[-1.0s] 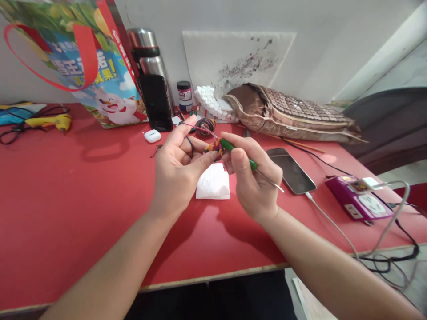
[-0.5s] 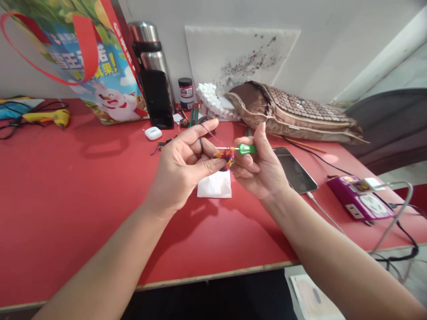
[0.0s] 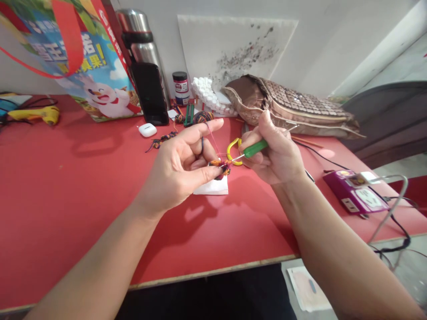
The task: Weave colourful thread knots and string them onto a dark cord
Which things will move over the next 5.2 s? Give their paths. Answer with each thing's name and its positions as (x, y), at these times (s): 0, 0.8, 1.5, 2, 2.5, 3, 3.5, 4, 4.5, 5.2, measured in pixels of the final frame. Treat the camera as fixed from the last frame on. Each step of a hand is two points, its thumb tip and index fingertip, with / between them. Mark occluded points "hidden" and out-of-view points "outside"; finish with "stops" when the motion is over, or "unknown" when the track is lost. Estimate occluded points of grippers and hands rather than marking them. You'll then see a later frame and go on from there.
green-handled crochet hook: (258, 147) (258, 143) (246, 154) (221, 181) (241, 160) (255, 144) (250, 146) (247, 141) (252, 140) (266, 143)
multicoloured thread knot piece: (222, 168) (216, 160) (208, 153) (199, 147) (203, 154) (208, 161) (216, 157) (212, 149) (212, 151) (215, 166)
left hand: (231, 169)/(227, 124) (222, 162)/(213, 119) (215, 149)/(203, 121) (207, 147)/(199, 117) (207, 155)/(211, 123) (210, 160)/(218, 127) (216, 152)/(215, 115) (217, 147)/(212, 114) (218, 152)/(214, 118) (223, 165)/(225, 127)
right hand: (259, 107)/(237, 140) (273, 97)/(241, 138) (239, 138)/(221, 152) (200, 168)/(195, 152) (223, 148)/(225, 166) (241, 123)/(237, 145) (239, 121)/(232, 144) (241, 117)/(230, 138) (248, 112)/(238, 137) (255, 117)/(248, 143)

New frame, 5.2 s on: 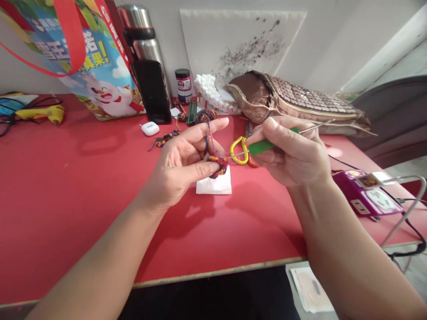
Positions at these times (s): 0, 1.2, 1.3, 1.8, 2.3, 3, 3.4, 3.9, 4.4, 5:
green-handled crochet hook: (272, 141) (262, 166) (263, 168) (258, 142) (254, 140) (258, 140) (250, 141) (252, 138) (253, 139) (253, 141)
multicoloured thread knot piece: (218, 165) (224, 194) (226, 197) (221, 162) (214, 154) (217, 156) (216, 148) (213, 148) (210, 148) (209, 152)
left hand: (227, 164)/(229, 124) (219, 203)/(229, 198) (218, 204)/(227, 203) (232, 168)/(238, 142) (224, 153)/(223, 120) (231, 156)/(224, 125) (228, 150)/(218, 124) (216, 139)/(214, 120) (213, 139)/(211, 119) (212, 143)/(213, 123)
right hand: (262, 113)/(253, 142) (234, 162)/(249, 184) (235, 167)/(252, 187) (250, 113)/(246, 145) (250, 109)/(240, 139) (255, 110)/(242, 142) (260, 100)/(233, 134) (259, 100)/(233, 133) (255, 103)/(233, 132) (259, 104)/(236, 136)

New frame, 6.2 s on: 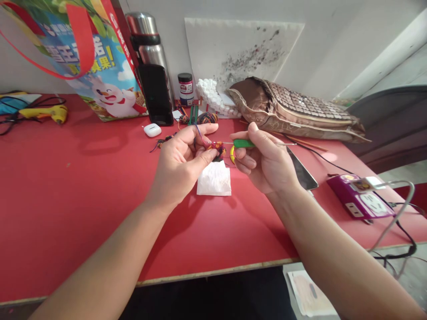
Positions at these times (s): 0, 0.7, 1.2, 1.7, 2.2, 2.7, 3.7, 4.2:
green-handled crochet hook: (250, 144) (238, 150) (243, 144) (247, 149) (238, 163) (239, 153) (252, 148) (260, 146)
multicoloured thread knot piece: (218, 150) (215, 155) (217, 147) (215, 153) (214, 154) (210, 151) (208, 150) (209, 153)
left hand: (218, 151)/(219, 129) (222, 150)/(214, 134) (223, 149)/(214, 124) (224, 147)/(209, 123) (224, 148)/(212, 126) (219, 149)/(210, 120) (216, 148)/(208, 119) (219, 151)/(213, 122)
right hand: (251, 112)/(233, 136) (237, 135)/(228, 149) (248, 119)/(226, 138) (237, 139)/(226, 141) (221, 160)/(210, 143) (234, 150)/(219, 136) (246, 137)/(233, 136) (254, 130)/(240, 141)

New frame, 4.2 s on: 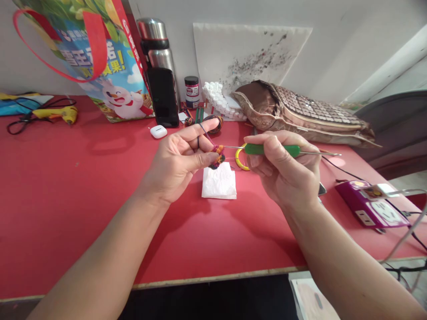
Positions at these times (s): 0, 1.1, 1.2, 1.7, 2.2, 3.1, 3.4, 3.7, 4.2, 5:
green-handled crochet hook: (271, 150) (261, 152) (262, 152) (255, 151) (256, 153) (260, 149) (262, 150) (254, 152) (248, 150) (249, 145)
multicoloured thread knot piece: (218, 156) (227, 158) (228, 157) (224, 154) (223, 153) (227, 151) (221, 151) (222, 151) (217, 144) (220, 139)
left hand: (228, 154)/(222, 125) (239, 154)/(225, 128) (240, 154)/(225, 128) (234, 151)/(221, 121) (236, 152)/(220, 120) (240, 154)/(226, 122) (233, 153)/(220, 119) (235, 153)/(221, 122) (228, 148)/(215, 114) (220, 141)/(215, 124)
right hand: (266, 133)/(250, 144) (259, 134)/(237, 145) (259, 132)/(236, 144) (248, 140)/(233, 139) (248, 145)/(233, 141) (256, 131)/(237, 148) (249, 140)/(240, 143) (251, 144)/(238, 143) (247, 140)/(233, 134) (246, 131)/(232, 131)

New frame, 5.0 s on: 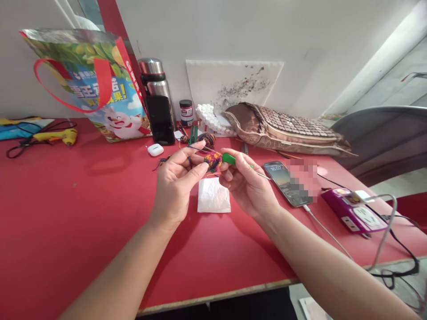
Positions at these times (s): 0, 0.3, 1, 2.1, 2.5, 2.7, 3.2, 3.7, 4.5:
green-handled crochet hook: (238, 164) (236, 164) (235, 170) (246, 170) (250, 169) (251, 169) (254, 169) (243, 183) (238, 192)
multicoloured thread knot piece: (213, 160) (212, 161) (212, 168) (223, 184) (222, 185) (221, 185) (218, 182) (214, 178) (210, 176)
left hand: (212, 162)/(208, 147) (215, 162)/(207, 146) (218, 166)/(207, 144) (232, 186)/(228, 157) (231, 188)/(230, 158) (228, 186)/(229, 157) (227, 182)/(225, 157) (220, 174)/(217, 158) (216, 175)/(219, 155)
right hand: (234, 152)/(223, 152) (235, 153)/(223, 152) (228, 162)/(217, 161) (244, 138)/(237, 173) (252, 134)/(244, 175) (254, 136)/(238, 170) (253, 136)/(243, 171) (227, 184)/(218, 181) (221, 182)/(216, 188)

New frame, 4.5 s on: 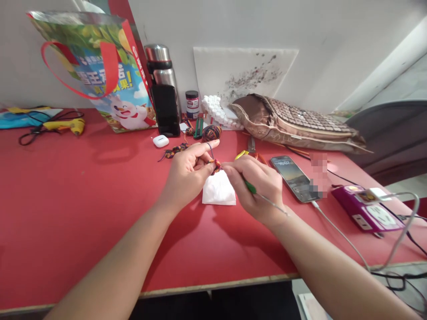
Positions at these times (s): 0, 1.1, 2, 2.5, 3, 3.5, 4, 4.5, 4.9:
green-handled crochet hook: (246, 182) (257, 159) (252, 157) (253, 159) (247, 156) (251, 159) (251, 166) (256, 162) (261, 161)
multicoloured thread knot piece: (216, 165) (220, 167) (222, 161) (228, 165) (225, 159) (225, 164) (223, 166) (221, 162) (219, 163)
left hand: (222, 164)/(225, 145) (228, 165)/(224, 141) (228, 157)/(224, 143) (236, 161)/(228, 134) (229, 154)/(224, 136) (234, 158)/(221, 137) (231, 162)/(223, 139) (227, 159)/(221, 135) (227, 159)/(220, 135)
right hand: (227, 171)/(222, 178) (249, 137)/(243, 161) (250, 127)/(236, 149) (252, 141)/(238, 156) (244, 138)/(236, 152) (247, 142)/(235, 152) (243, 157)/(233, 156) (252, 145)/(240, 156) (255, 145)/(244, 156)

